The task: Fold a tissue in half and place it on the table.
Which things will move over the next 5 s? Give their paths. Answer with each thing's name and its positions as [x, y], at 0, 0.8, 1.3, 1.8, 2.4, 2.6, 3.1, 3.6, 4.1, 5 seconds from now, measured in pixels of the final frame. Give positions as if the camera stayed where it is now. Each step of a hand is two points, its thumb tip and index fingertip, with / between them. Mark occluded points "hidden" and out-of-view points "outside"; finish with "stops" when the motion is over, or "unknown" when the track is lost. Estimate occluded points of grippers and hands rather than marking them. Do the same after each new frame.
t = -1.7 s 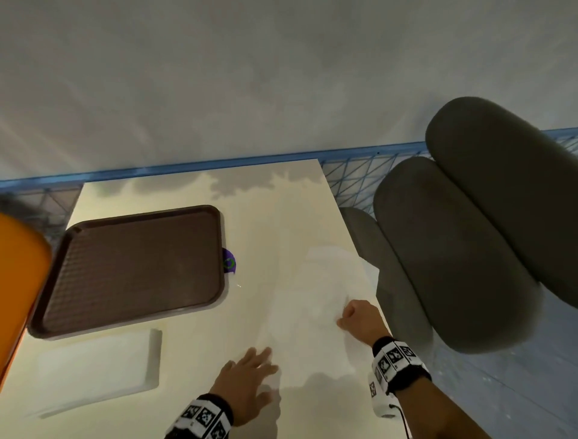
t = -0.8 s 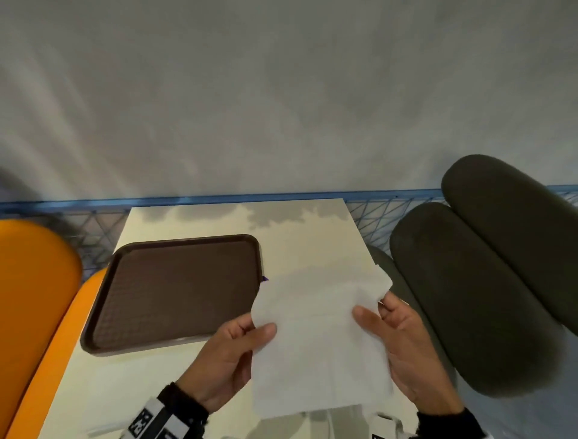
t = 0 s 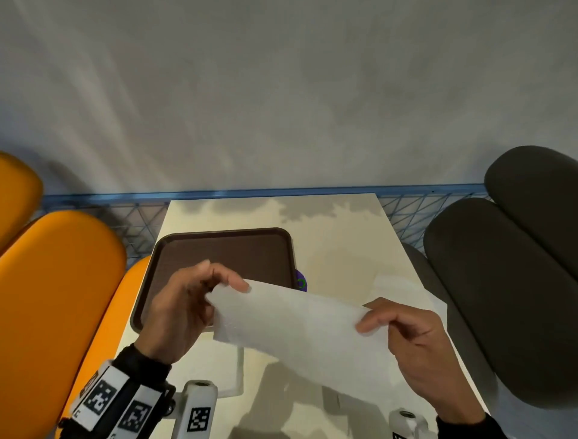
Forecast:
white tissue: [303, 335] [270, 348] [259, 370] [205, 401] [188, 365] stops
left hand: [218, 271]/[239, 291] [290, 324]/[290, 319] [285, 379]/[288, 378] [184, 376]/[189, 383] [150, 367]/[133, 379] [148, 366]/[134, 379] [174, 356]/[165, 338] [192, 375]/[187, 342] [308, 384]/[306, 376] [355, 393]/[351, 358]
right hand: [382, 331]/[364, 339] [278, 333]/[293, 349] [270, 397]/[264, 386] [223, 406]/[245, 402] [224, 362]/[230, 373] [227, 358]/[230, 371] [204, 352]/[205, 340] [198, 370]/[211, 338] [382, 366]/[381, 371] [433, 298]/[438, 304]

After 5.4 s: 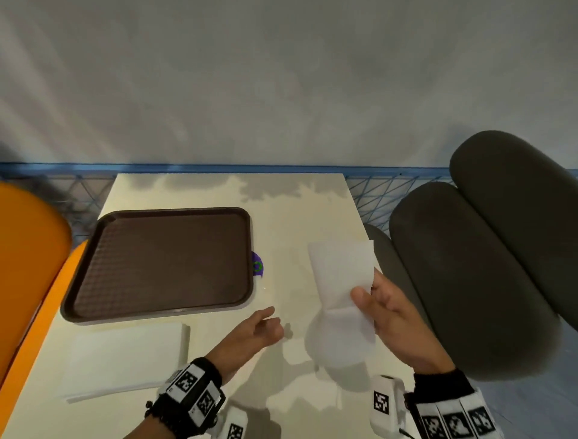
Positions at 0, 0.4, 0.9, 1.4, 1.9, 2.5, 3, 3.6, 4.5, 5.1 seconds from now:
white tissue: [343, 303] [289, 362] [253, 343] [219, 344] [190, 371] [157, 379] [169, 378] [133, 400] [119, 357] [128, 357]
left hand: [285, 326]/[278, 307] [258, 362]/[275, 342] [194, 327]/[214, 306] [111, 341]/[155, 307] [148, 328]/[146, 322] [161, 355]/[171, 346] [189, 387]/[192, 386] [89, 366]/[101, 368] [77, 343]/[69, 338] [116, 362]/[116, 332]
right hand: [353, 290]/[338, 271] [331, 317]/[318, 296] [304, 339]/[298, 319] [287, 347]/[267, 347] [313, 354]/[290, 355] [174, 350]/[182, 364] [182, 405]/[180, 387] [167, 393]/[193, 393] [159, 334]/[167, 327] [123, 367]/[147, 329]

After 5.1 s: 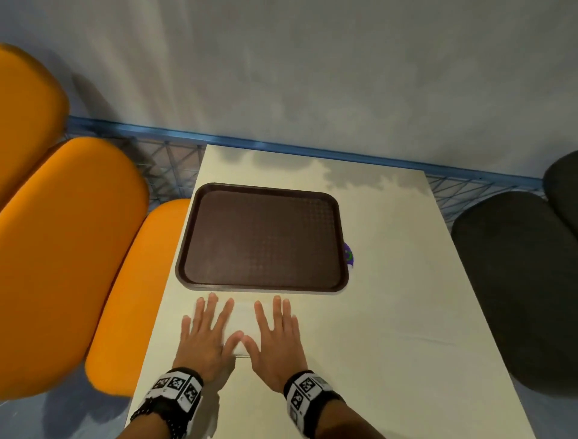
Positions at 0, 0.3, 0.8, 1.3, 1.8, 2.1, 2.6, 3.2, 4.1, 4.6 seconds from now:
white tissue: [415, 348] [415, 348] [415, 348] [439, 347] [471, 334] [454, 318] [441, 334] [428, 331] [333, 408] [255, 347]
left hand: [239, 330]/[228, 300] [260, 322]/[249, 311] [382, 369]/[378, 339] [405, 372]/[380, 345] [444, 329]/[430, 319] [419, 293]/[411, 277] [387, 259]/[387, 276] [511, 364]/[478, 309] [374, 413]/[345, 331] [219, 330]/[218, 338]
right hand: [247, 336]/[261, 303] [334, 328]/[332, 330] [439, 341]/[468, 341] [458, 335]/[450, 320] [506, 320]/[495, 301] [508, 322]/[495, 305] [513, 346]/[514, 352] [445, 327]/[430, 340] [362, 398]/[372, 410] [293, 346]/[307, 360]

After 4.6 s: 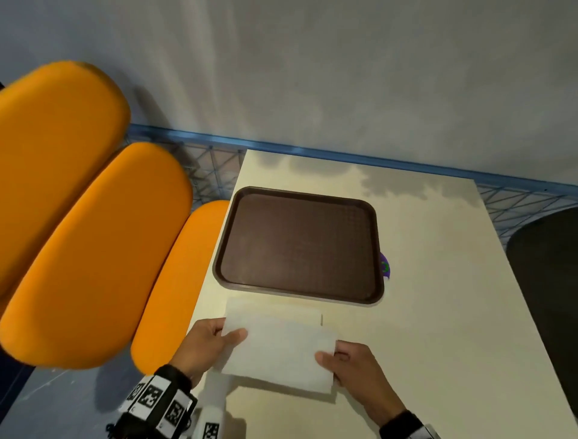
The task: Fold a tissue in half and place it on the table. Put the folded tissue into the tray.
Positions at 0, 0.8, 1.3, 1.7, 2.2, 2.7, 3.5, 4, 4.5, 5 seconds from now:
white tissue: [278, 351] [273, 330] [269, 329] [269, 329] hidden hidden hidden hidden hidden hidden
stack of folded white tissues: [274, 313] [274, 313] [274, 313] [274, 313] [252, 336] [263, 361] [325, 371] [414, 392] [369, 363] [279, 305]
left hand: [245, 331]/[243, 338] [235, 304]/[224, 302] [262, 320]/[261, 298] [265, 328]/[250, 303] [266, 353]/[261, 378] [262, 354]/[251, 363] [319, 347]/[310, 334] [384, 377]/[350, 344] [322, 346]/[332, 334] [274, 300]/[274, 299]
right hand: [317, 355]/[330, 371] [308, 317]/[316, 328] [270, 329]/[279, 317] [272, 329]/[299, 308] [256, 323]/[265, 296] [270, 351]/[285, 318] [311, 340]/[322, 320] [361, 354]/[369, 337] [335, 364]/[326, 324] [336, 286]/[331, 269]

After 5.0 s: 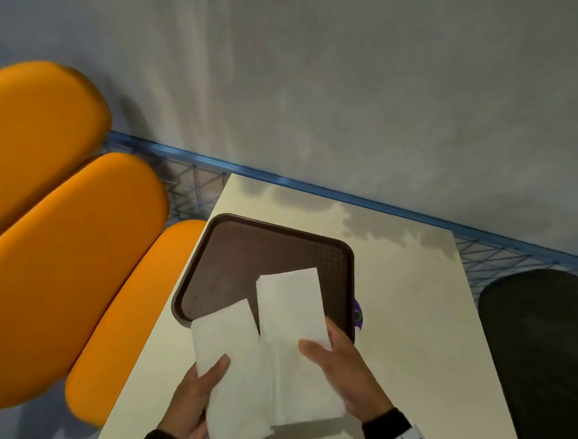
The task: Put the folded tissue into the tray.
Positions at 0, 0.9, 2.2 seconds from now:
stack of folded white tissues: [231, 371] [256, 332] [269, 287]
stack of folded white tissues: [298, 346] [320, 295] [320, 295]
left hand: [232, 352]/[234, 346] [263, 318]/[257, 304] [274, 325]/[273, 283]
right hand: [303, 342]/[300, 320] [275, 303]/[273, 311] [294, 306]/[314, 284]

